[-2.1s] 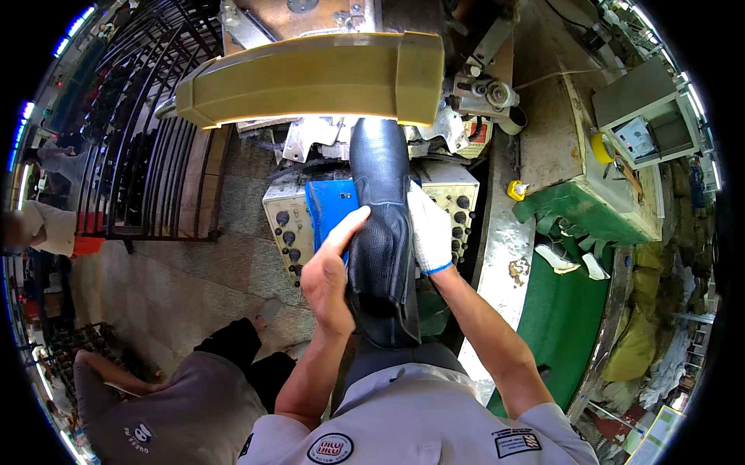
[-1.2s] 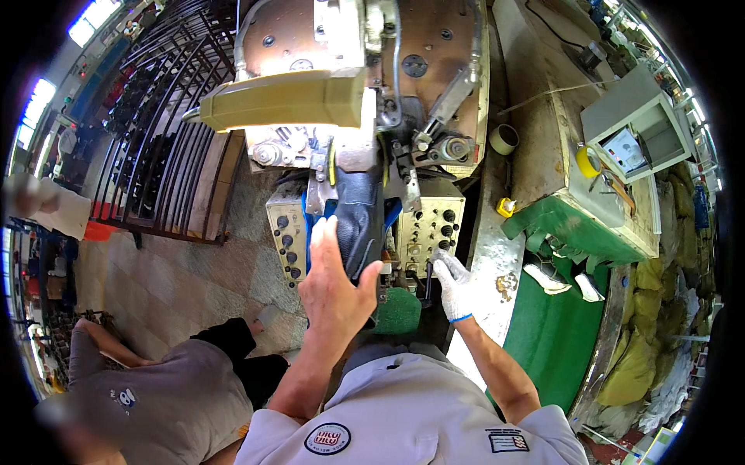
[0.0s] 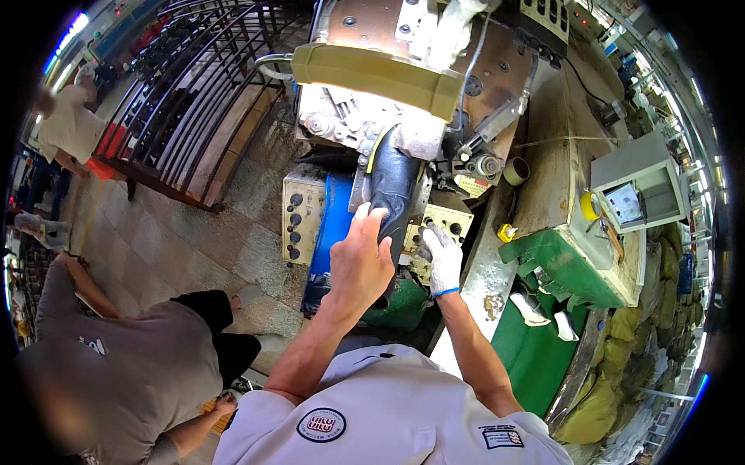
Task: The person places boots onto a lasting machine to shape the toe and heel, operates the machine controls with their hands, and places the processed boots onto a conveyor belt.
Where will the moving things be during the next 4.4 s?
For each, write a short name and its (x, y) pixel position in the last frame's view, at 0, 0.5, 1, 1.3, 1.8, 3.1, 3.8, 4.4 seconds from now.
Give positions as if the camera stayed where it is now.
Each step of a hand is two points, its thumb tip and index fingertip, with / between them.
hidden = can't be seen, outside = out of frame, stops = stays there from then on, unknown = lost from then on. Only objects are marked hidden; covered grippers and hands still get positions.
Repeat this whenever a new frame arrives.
black leather boot: (390, 203) (393, 188) (457, 276) (484, 298) (515, 271) (517, 313) (505, 331) (497, 329)
left hand: (384, 240)/(382, 210) (406, 230)/(418, 206) (465, 340)/(470, 298) (481, 280)/(462, 232) (496, 279)/(489, 234) (489, 227)/(530, 235) (511, 283)/(525, 266) (499, 278)/(513, 250)
right hand: (428, 232)/(427, 225) (430, 212)/(421, 206) (455, 233)/(437, 219) (470, 269)/(449, 248) (519, 280)/(509, 242) (498, 338)/(503, 277) (483, 354)/(487, 297) (479, 346)/(481, 298)

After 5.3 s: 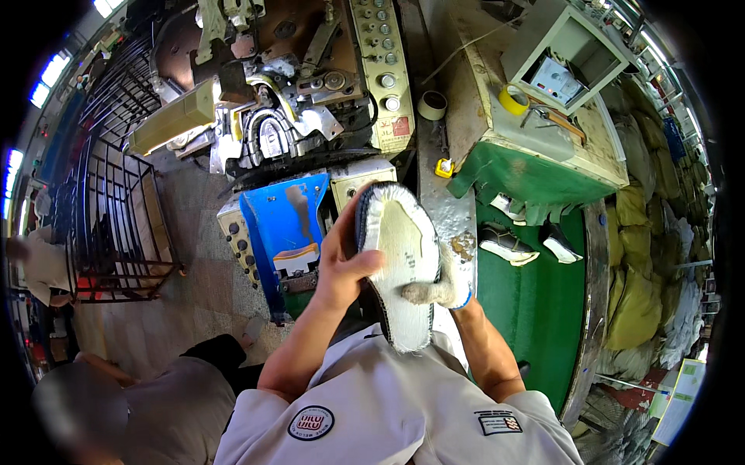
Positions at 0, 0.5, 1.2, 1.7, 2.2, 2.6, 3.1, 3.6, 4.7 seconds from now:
black leather boot: (398, 263) (427, 280) (445, 292) (467, 284) (517, 346) (511, 355) stops
black shoe with yellow laces: (508, 244) (508, 244) (508, 244) (508, 244) (508, 244) (514, 253) (523, 220) (403, 174) (279, 173)
left hand: (369, 246)/(375, 189) (417, 239)/(438, 224) (463, 282)/(471, 251) (484, 270)/(489, 243) (338, 246)/(336, 234) (328, 254)/(321, 244) (387, 239)/(383, 229) (383, 201)/(384, 185) (267, 170)/(271, 161)
right hand: (405, 295)/(397, 237) (425, 325)/(422, 259) (445, 311)/(437, 275) (459, 324)/(460, 281) (511, 329)/(525, 332) (498, 253)/(498, 264) (481, 251)/(516, 246) (404, 240)/(436, 198) (329, 183)/(303, 190)

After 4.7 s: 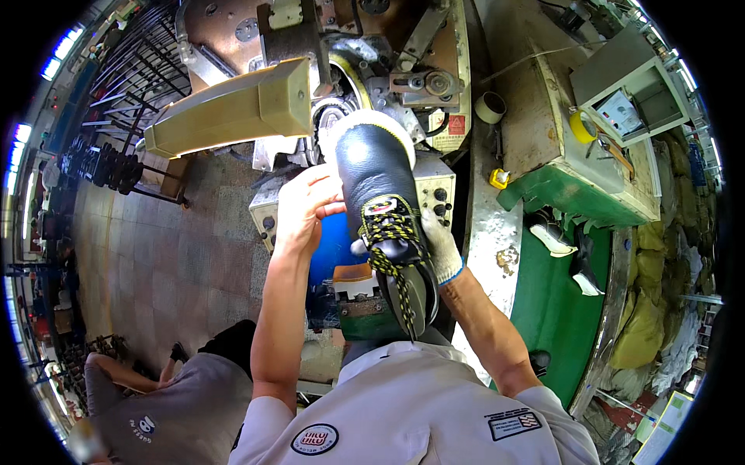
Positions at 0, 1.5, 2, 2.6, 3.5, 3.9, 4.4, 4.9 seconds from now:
black shoe with yellow laces: (384, 215) (338, 173) (339, 172) (339, 171) (340, 169) (342, 173) (337, 184) (335, 186)
left hand: (337, 183)/(339, 169) (307, 173)/(338, 176) (305, 167)/(337, 172) (311, 171)/(341, 174) (309, 175)/(336, 178) (311, 173)/(338, 175) (317, 179)/(349, 180) (316, 180)/(349, 180)
right hand: (421, 214)/(381, 211) (365, 169)/(356, 165) (367, 165)/(357, 162) (370, 167)/(356, 178) (369, 170)/(351, 182) (369, 170)/(353, 180) (377, 170)/(359, 175) (375, 169)/(360, 171)

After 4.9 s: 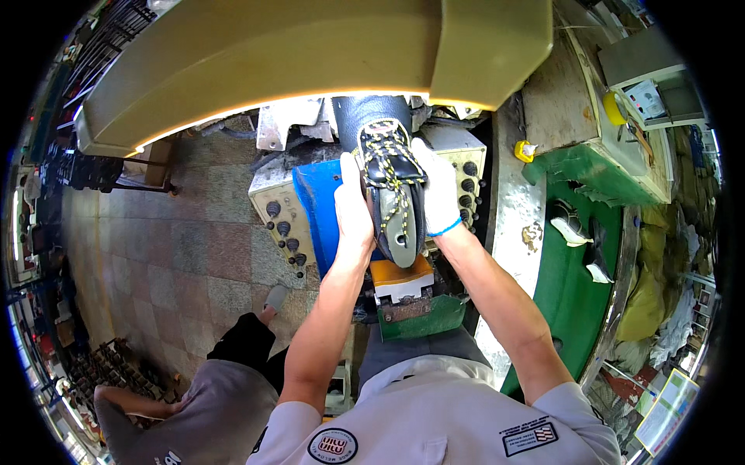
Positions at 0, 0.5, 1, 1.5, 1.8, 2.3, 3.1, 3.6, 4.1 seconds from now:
black shoe with yellow laces: (387, 172) (384, 168) (383, 180) (386, 180) (382, 167) (394, 195) (386, 166) (387, 141) (384, 146)
left hand: (340, 158)/(381, 157) (338, 157)/(381, 155) (336, 158)/(374, 157) (335, 158)/(377, 155) (340, 156)/(374, 163) (414, 209)/(353, 177) (410, 187)/(366, 169) (413, 180)/(347, 168) (420, 190)/(351, 170)
right hand: (417, 143)/(395, 145) (414, 143)/(393, 152) (411, 145)/(389, 156) (411, 148)/(390, 157) (411, 149)/(395, 152) (495, 245)/(484, 242) (474, 270)/(469, 278) (474, 235)/(462, 186) (478, 247)/(472, 222)

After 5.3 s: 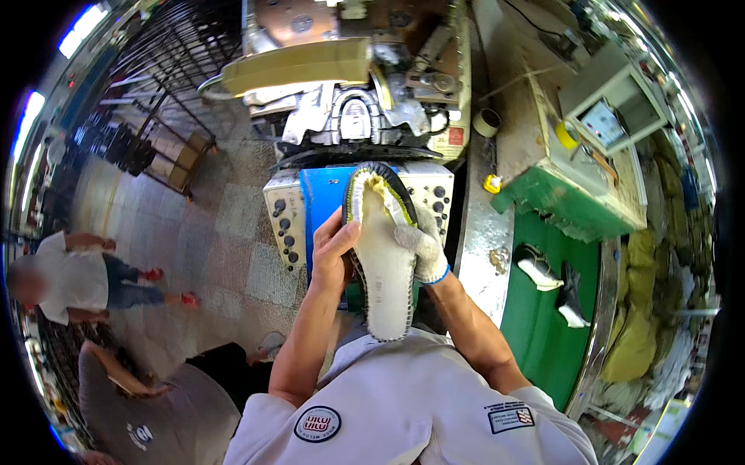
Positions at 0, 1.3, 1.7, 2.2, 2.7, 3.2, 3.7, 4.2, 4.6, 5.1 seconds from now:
black shoe with yellow laces: (382, 250) (272, 249) (198, 270) (175, 275) hidden hidden hidden (225, 184) stops
black shoe with yellow laces: (537, 267) (537, 267) (537, 267) (537, 267) (537, 267) (537, 267) (533, 273) (456, 213) (382, 184) (360, 160)
left hand: (348, 227)/(363, 207) (333, 276)/(314, 255) (241, 283)/(236, 241) (212, 286)/(205, 251) (279, 249)/(284, 243) (367, 232)/(357, 231) (365, 231)/(356, 233) (440, 175)/(434, 176) (346, 166)/(335, 156) (336, 160)/(352, 161)
right hand: (396, 235)/(380, 189) (270, 277)/(279, 190) (341, 245)/(348, 199) (410, 243)/(414, 220) (466, 257)/(462, 251) (518, 292)/(507, 299) (533, 272)/(527, 270) (481, 216)/(461, 209) (408, 175)/(394, 171) (382, 149)/(372, 147)

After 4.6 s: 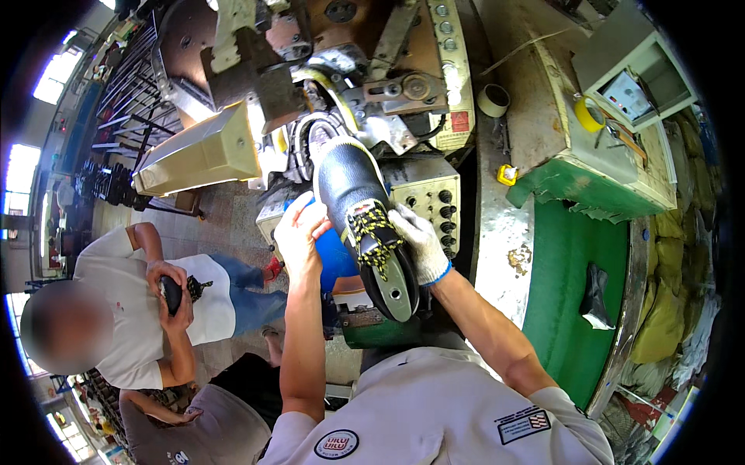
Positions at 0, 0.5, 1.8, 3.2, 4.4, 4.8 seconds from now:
black shoe with yellow laces: (365, 223) (337, 191) (335, 194) (335, 208) (332, 195) (325, 187)
left hand: (322, 208)/(311, 193) (313, 197)/(334, 192) (307, 194)/(337, 191) (355, 222)/(325, 203) (367, 223)/(314, 205) (367, 221)/(318, 203)
right hand: (392, 213)/(380, 202) (359, 181)/(351, 175) (356, 185)/(349, 189) (474, 260)/(463, 252) (468, 260)/(457, 250) (463, 244)/(450, 231)

